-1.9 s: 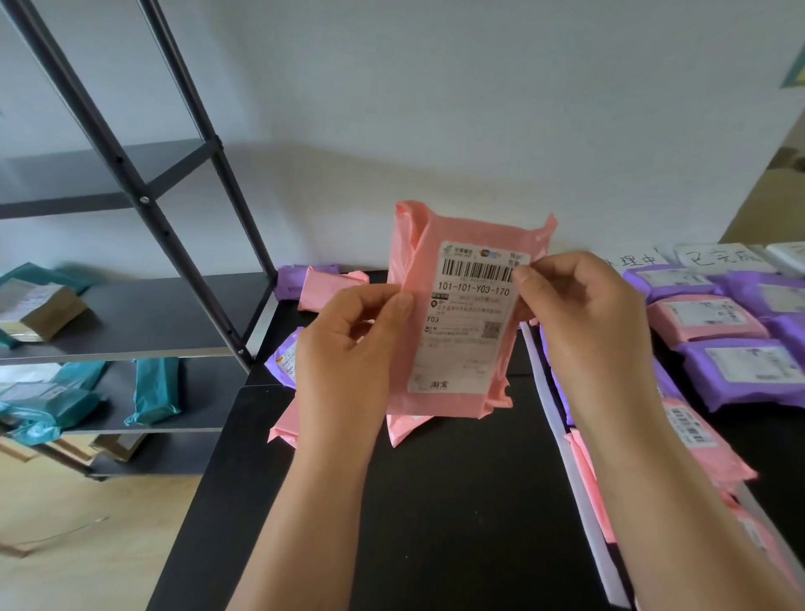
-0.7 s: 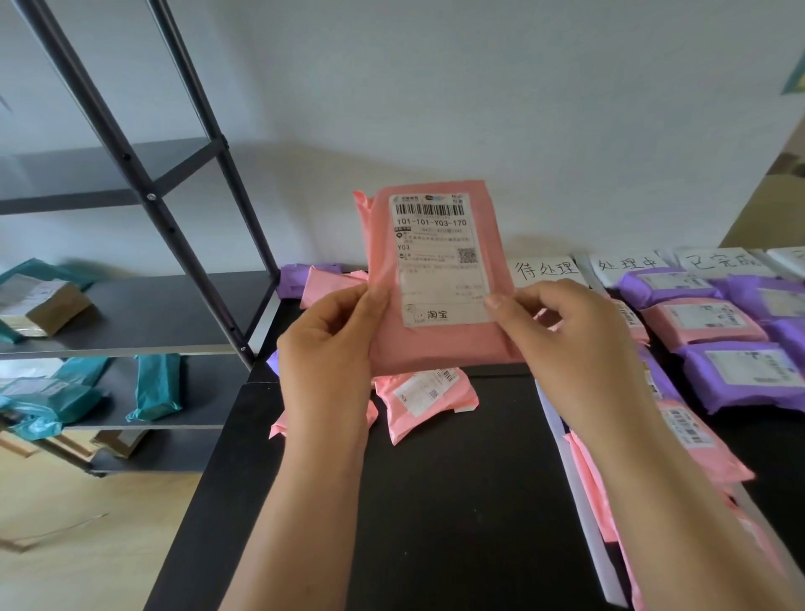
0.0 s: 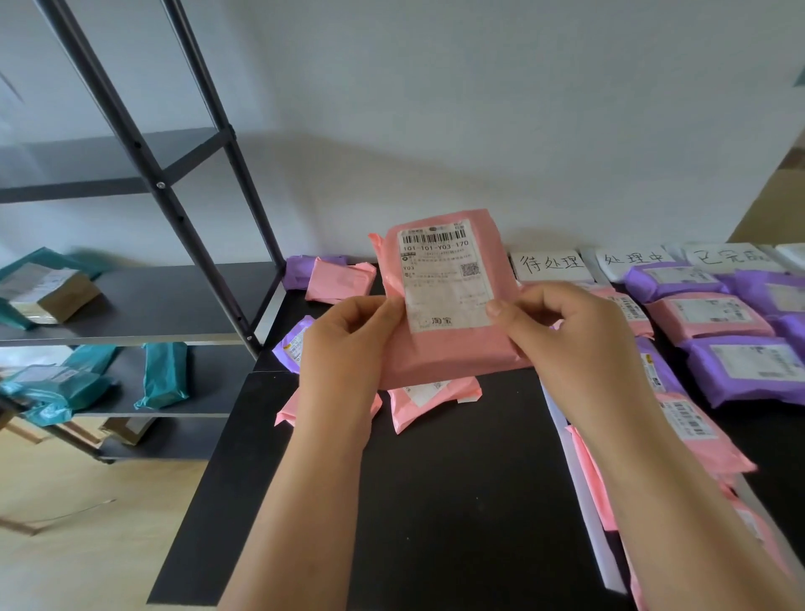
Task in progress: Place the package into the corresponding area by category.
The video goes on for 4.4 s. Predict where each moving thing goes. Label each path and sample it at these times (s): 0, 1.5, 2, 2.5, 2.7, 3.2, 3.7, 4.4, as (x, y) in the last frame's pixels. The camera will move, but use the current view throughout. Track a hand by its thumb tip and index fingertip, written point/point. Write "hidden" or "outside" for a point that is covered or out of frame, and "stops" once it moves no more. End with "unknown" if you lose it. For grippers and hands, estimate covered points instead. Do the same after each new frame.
pink mailer bag with white label: (447, 297) (707, 442) outside (776, 433) (774, 437) (765, 429) stops
left hand: (396, 291)/(403, 299) (653, 406)/(615, 370) (801, 456)/(788, 440) (787, 450)/(758, 434) (787, 452)/(773, 453) (749, 388)/(737, 361) (513, 392)/(501, 366) (322, 391)/(323, 368)
right hand: (491, 304)/(501, 329) outside outside outside outside outside (595, 367)/(594, 343) (370, 372)/(381, 360)

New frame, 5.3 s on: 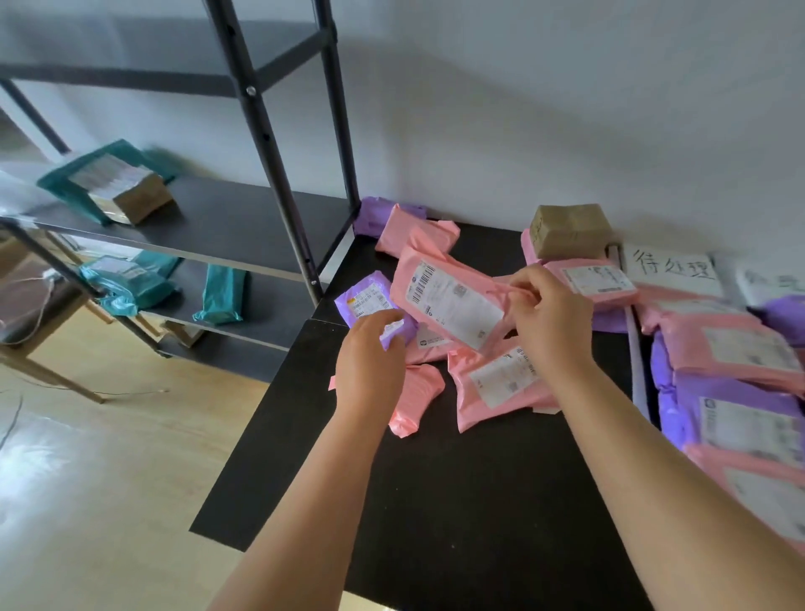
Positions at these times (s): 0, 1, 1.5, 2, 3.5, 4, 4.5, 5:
pink mailer bag with white label: (453, 300) (465, 323) (429, 307) (435, 289) (444, 335) (445, 309) (430, 300) (495, 401)
left hand: (392, 332)/(399, 307) (425, 286)/(439, 281) (368, 223)/(380, 217) (320, 221)/(309, 186) (331, 275)/(342, 277) (337, 292)/(339, 268) (332, 296)/(335, 284) (429, 368)/(440, 351)
right hand: (516, 291)/(507, 291) (498, 317)/(488, 298) (455, 309)/(463, 281) (493, 291)/(473, 299) (488, 344)/(492, 343) (491, 351)/(488, 338) (480, 348)/(485, 336) (597, 440)/(661, 377)

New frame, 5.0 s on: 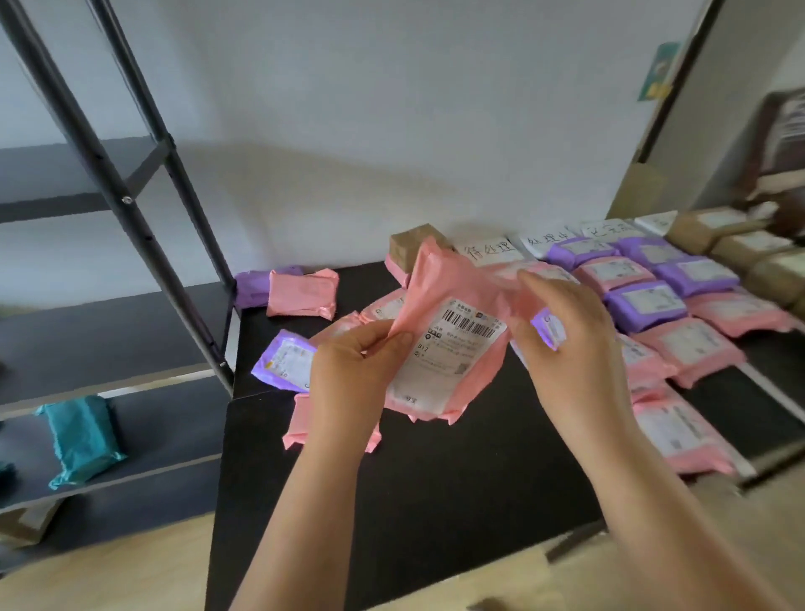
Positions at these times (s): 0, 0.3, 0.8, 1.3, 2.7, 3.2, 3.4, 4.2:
pink mailer bag with white label: (449, 338) (540, 398) (711, 442) (775, 453) (686, 415) (700, 406) stops
left hand: (405, 332)/(407, 317) (529, 373)/(541, 367) (759, 411)/(730, 375) outside/(789, 427) (739, 396)/(715, 394) (703, 401)/(676, 388) (650, 439)/(617, 424) (460, 455)/(436, 444)
right hand: (509, 318)/(520, 273) (630, 376)/(627, 347) outside outside (788, 390)/(777, 390) (748, 370)/(730, 363) (698, 388)/(683, 387) (515, 396)/(505, 380)

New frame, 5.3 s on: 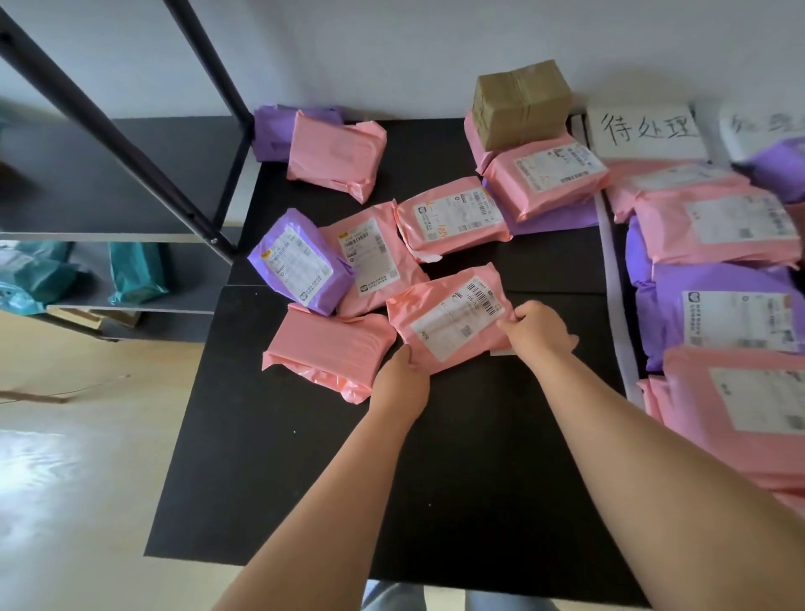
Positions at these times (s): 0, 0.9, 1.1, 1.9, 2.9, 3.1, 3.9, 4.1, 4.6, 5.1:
pink mailer bag with white label: (454, 319) (335, 292) (270, 319) (135, 324) (170, 287) (172, 298) (162, 285) (139, 253) (115, 294) (145, 313)
left hand: (416, 365)/(417, 359) (249, 255)/(249, 221) (168, 258)/(191, 270) outside outside/(21, 273) outside/(44, 281) outside outside outside outside
right hand: (502, 315)/(515, 321) (441, 210)/(429, 212) (359, 187)/(341, 191) (224, 179)/(227, 254) (236, 247)/(269, 302) (215, 271)/(270, 331) (302, 303)/(283, 322) (305, 338)/(299, 338) (281, 319)/(288, 331) (281, 340)/(285, 357)

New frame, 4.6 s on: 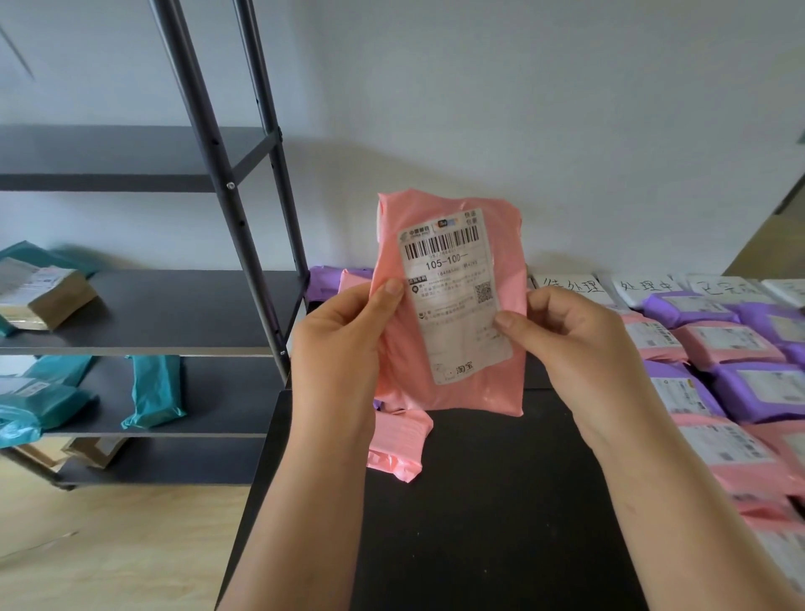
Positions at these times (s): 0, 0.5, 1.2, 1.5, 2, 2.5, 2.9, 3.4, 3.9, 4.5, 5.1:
pink mailer bag with white label: (450, 302) (446, 314) (450, 357) (502, 414) (675, 511) outside outside outside outside outside outside
left hand: (401, 281)/(409, 285) (384, 293)/(401, 299) (396, 326)/(417, 335) (456, 363)/(472, 382) (669, 411)/(701, 440) outside outside outside outside outside outside
right hand: (499, 314)/(500, 319) (497, 322)/(497, 329) (538, 317)/(548, 296) (572, 355)/(573, 321) (799, 470)/(786, 462) outside outside outside outside outside outside

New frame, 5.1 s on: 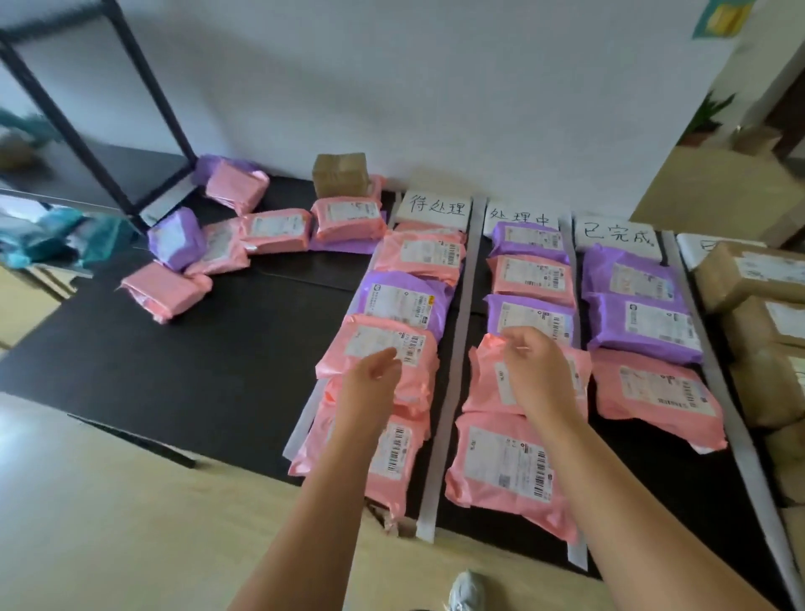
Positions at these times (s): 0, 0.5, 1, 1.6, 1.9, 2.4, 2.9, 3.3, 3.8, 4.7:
small pink mailer bag: (165, 290) (165, 290) (165, 290) (186, 299) (199, 307) (202, 309) (186, 287) (165, 245) (139, 226) (104, 177)
left hand: (394, 363)/(394, 345) (107, 416)/(119, 397) (29, 375)/(44, 361) (84, 312)/(97, 300) (103, 290)/(112, 274) (107, 296)/(120, 278) (76, 255)/(82, 247) (35, 198)/(40, 200) (1, 166)/(8, 161) outside
right hand: (508, 342)/(499, 329) (246, 361)/(246, 350) (143, 338)/(155, 326) (146, 297)/(156, 289) (157, 308)/(181, 301) (159, 310)/(168, 308) (145, 272)/(137, 277) (115, 214)/(129, 219) (53, 197)/(59, 189) outside

